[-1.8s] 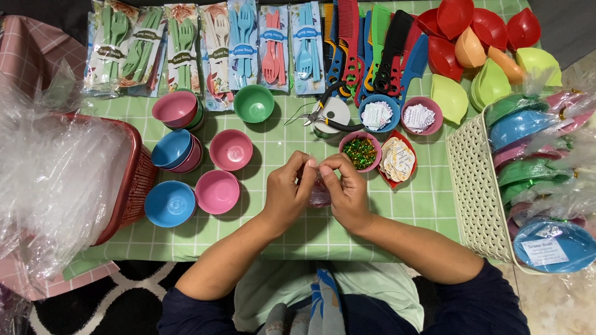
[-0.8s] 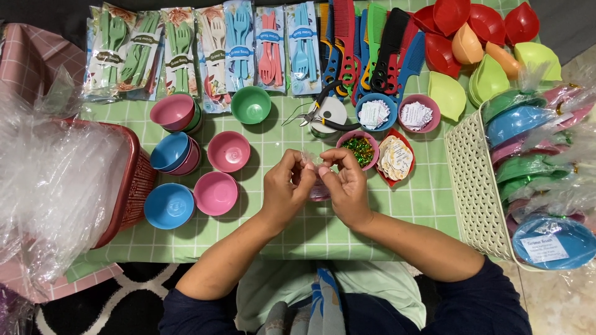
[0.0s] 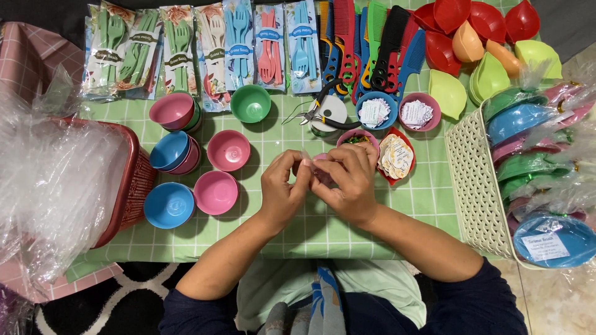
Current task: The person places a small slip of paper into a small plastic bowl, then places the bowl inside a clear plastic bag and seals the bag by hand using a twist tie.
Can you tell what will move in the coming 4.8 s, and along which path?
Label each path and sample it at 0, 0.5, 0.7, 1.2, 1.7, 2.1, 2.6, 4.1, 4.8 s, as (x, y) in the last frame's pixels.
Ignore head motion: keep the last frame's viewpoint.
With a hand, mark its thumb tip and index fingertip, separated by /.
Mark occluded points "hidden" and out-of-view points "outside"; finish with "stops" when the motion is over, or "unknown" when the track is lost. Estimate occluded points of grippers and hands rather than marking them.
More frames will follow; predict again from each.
pink bowl with paper slip in clear bag: (321, 174) (325, 178) (323, 185) (323, 178) (308, 178) (310, 182) (313, 184) stops
left hand: (304, 159)/(307, 169) (333, 185)/(336, 154) (329, 180)/(341, 166) (316, 162)/(326, 168) (300, 148)/(309, 158) (306, 151)/(315, 162) (311, 154)/(319, 165) (323, 169)/(331, 179) (320, 165)/(327, 173)
right hand: (308, 170)/(317, 164) (325, 162)/(332, 165) (331, 164)/(335, 165) (349, 143)/(348, 137) (364, 155)/(362, 151) (363, 155)/(365, 149) (362, 153)/(362, 148) (351, 153)/(348, 161) (344, 156)/(343, 158)

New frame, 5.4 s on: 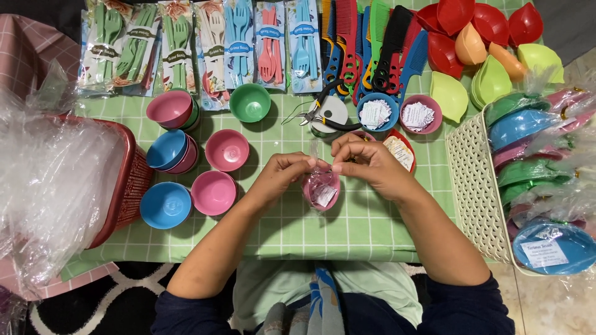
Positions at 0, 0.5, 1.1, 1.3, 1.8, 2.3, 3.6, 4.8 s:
metallic twist tie: (323, 169) (321, 162) stops
left hand: (320, 163)/(330, 164) (318, 158)/(321, 162) (316, 162)/(318, 164) (312, 159)/(317, 156) (311, 162)/(306, 152) (313, 159)/(314, 155) (315, 161)/(314, 150) (313, 162)/(311, 150)
right hand: (334, 170)/(333, 169) (326, 161)/(326, 161) (323, 160)/(328, 154) (321, 162)/(316, 157) (322, 162)/(317, 164) (322, 158)/(321, 162) (318, 161)/(318, 156) (321, 165)/(324, 159)

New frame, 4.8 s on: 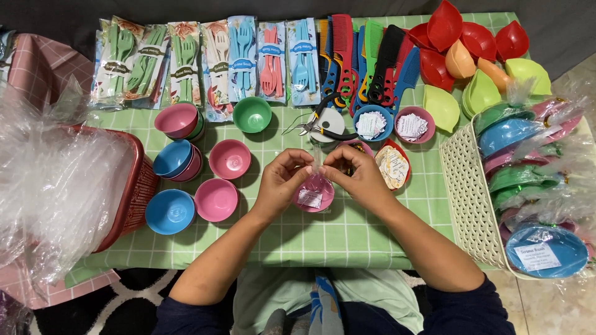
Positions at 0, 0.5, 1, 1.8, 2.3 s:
pink bowl with paper slip in clear bag: (314, 193) (314, 196) (320, 202) (316, 183) (312, 179)
metallic twist tie: (317, 169) (318, 171) (326, 177) hidden hidden
left hand: (312, 169)/(310, 158) (315, 169)/(312, 153) (325, 174)/(330, 175) (306, 161)/(303, 161) (298, 153)/(300, 153)
right hand: (320, 172)/(323, 166) (322, 172)/(321, 173) (328, 167)/(322, 151) (331, 159)/(336, 146) (316, 165)/(309, 155)

